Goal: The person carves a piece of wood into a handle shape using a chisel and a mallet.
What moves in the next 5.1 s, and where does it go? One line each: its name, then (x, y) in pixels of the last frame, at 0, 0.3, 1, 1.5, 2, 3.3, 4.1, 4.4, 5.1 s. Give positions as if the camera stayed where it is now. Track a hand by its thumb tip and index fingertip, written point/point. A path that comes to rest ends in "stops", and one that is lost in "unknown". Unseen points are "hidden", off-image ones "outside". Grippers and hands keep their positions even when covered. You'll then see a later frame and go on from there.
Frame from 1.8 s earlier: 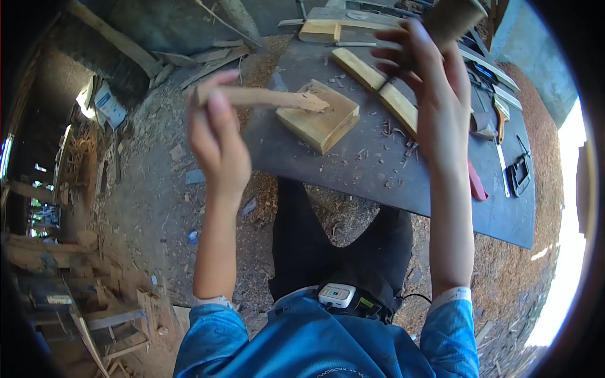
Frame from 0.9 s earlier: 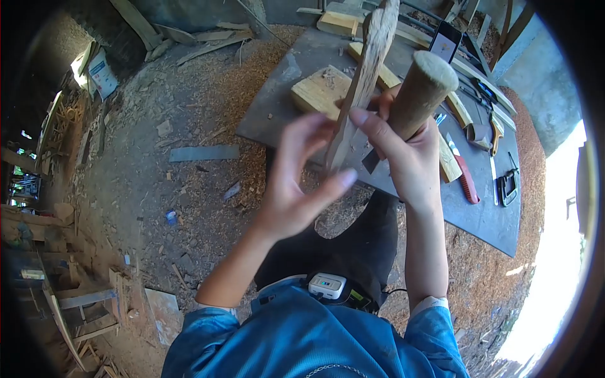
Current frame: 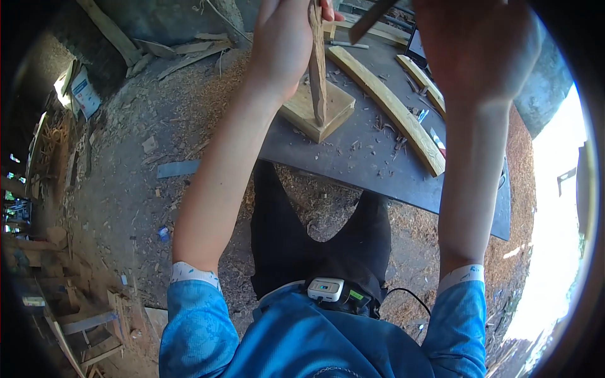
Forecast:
carved wooden stick: (317, 52) (311, 45) (315, 51) (317, 52) (319, 79) (320, 84) (315, 63) (317, 71) (312, 72)
chisel with thick wooden handle: (372, 19) (370, 17) (324, 8) (326, 9) hidden hidden (339, 16) (338, 28) (326, 46)
left hand: outside outside outside outside outside outside/(344, 8) outside outside outside/(321, 1)

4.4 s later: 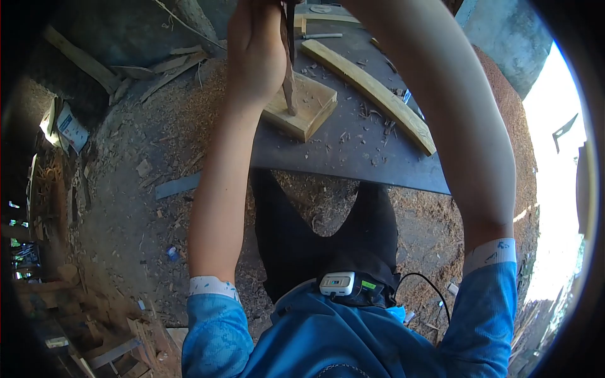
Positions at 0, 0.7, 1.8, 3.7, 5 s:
carved wooden stick: (287, 71) (282, 74) (281, 74) (275, 94) (269, 99)
chisel with thick wooden handle: (290, 26) (283, 48) (277, 57) hidden (264, 61)

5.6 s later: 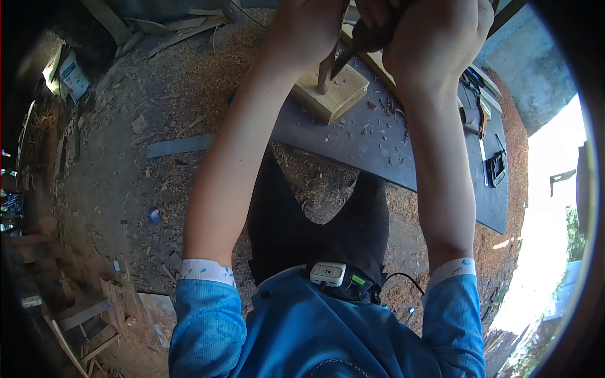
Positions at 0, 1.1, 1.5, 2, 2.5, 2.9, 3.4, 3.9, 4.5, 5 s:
carved wooden stick: (327, 64) (323, 61) (315, 47) (338, 54) (332, 57) (320, 61) (318, 53) (320, 52) (312, 46) (303, 44)
chisel with thick wooden handle: (369, 34) (353, 53) (420, 88) (411, 82) (398, 82) (384, 80) (372, 71) (373, 70) (385, 62) (364, 56)

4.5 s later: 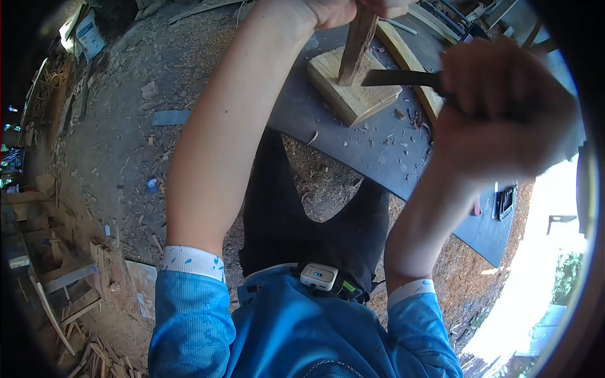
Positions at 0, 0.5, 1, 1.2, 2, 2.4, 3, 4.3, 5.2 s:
carved wooden stick: (358, 40) (347, 34) (343, 34) (344, 31) (351, 33) (344, 29) (343, 31) (353, 27) (352, 27)
chisel with thick wooden handle: (444, 83) (423, 70) (453, 74) (419, 65) (427, 69) (435, 66) (414, 55) (456, 65) (417, 55)
right hand: (523, 63)/(501, 90) (499, 33)/(484, 70) unknown

